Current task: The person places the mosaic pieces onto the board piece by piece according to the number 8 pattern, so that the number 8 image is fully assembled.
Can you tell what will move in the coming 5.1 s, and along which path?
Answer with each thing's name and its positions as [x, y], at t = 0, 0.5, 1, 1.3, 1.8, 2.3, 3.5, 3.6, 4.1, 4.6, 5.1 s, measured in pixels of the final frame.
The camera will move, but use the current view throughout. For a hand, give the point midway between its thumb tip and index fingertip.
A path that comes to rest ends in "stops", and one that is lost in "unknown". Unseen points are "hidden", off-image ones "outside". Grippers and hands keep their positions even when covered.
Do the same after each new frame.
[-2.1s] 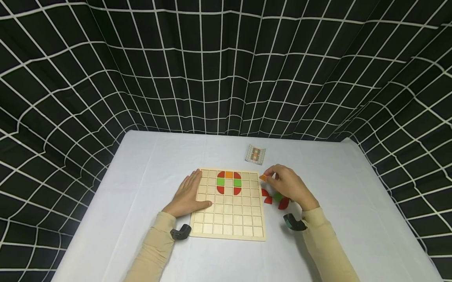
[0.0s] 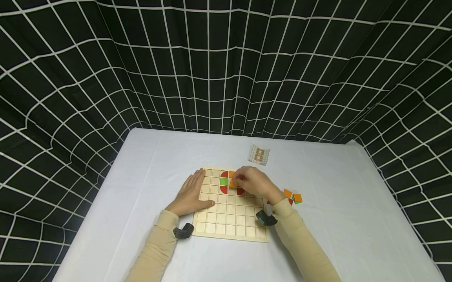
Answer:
right hand: [238, 182] [236, 187] [236, 188] [236, 189] [230, 181] [230, 182] [261, 176] [264, 176] [271, 181] [273, 186] [271, 192]

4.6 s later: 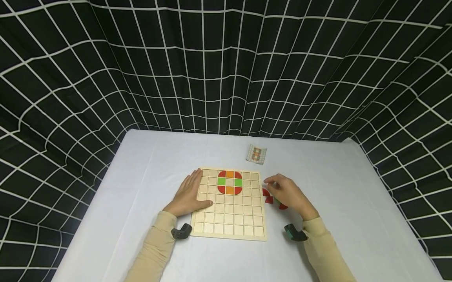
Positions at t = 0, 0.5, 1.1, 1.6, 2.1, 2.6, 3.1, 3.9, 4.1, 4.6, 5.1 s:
red quarter-circle tile: [266, 193] [265, 192] [266, 191] [265, 184] [252, 181] [242, 183] [238, 190] [237, 200] stops
right hand: [270, 185] [268, 191] [269, 193] [269, 184] [256, 180] [245, 183] [243, 190] [241, 198] stops

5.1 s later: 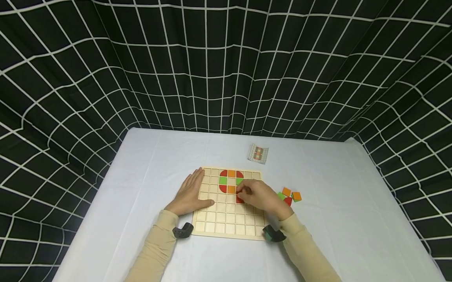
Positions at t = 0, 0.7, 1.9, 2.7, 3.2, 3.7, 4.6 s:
orange square tile: [286, 192] [286, 192] [286, 192] [286, 191] [286, 191] [286, 189] [273, 179]
right hand: [242, 195] [261, 179] [290, 182] [290, 190] [290, 192] [289, 190] [278, 178]

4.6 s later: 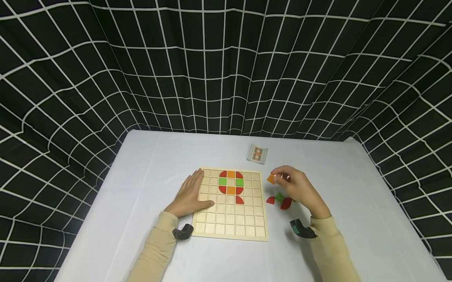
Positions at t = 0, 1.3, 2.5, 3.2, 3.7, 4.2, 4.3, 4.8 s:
orange square tile: [272, 179] [239, 186] [232, 197] stops
right hand: [277, 178] [244, 185] [236, 195] [236, 197] [236, 198] [240, 192] [243, 190] [265, 182]

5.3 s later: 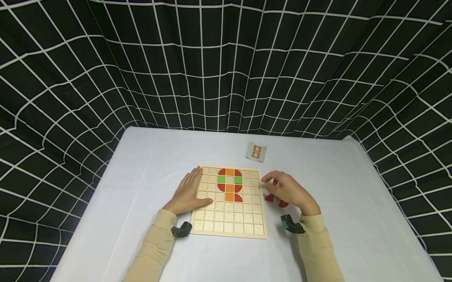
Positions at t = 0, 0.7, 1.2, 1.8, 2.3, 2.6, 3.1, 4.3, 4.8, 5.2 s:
red quarter-circle tile: [269, 198] [269, 198] [268, 196] [267, 189] [259, 181] [254, 178] [241, 175] [220, 189] [221, 193] [221, 197]
right hand: [269, 186] [272, 199] [273, 198] [273, 188] [265, 179] [260, 178] [247, 175] [226, 186] [226, 190] [226, 193]

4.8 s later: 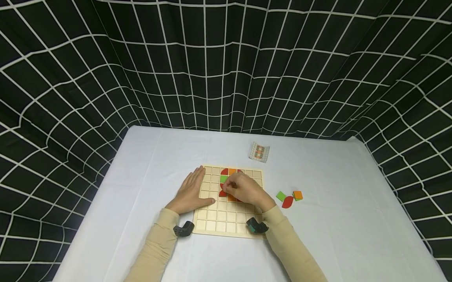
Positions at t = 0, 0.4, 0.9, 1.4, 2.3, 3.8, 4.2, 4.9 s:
right hand: [228, 190] [228, 193] [229, 194] [229, 194] [249, 179] [282, 171] [288, 172] [297, 178]

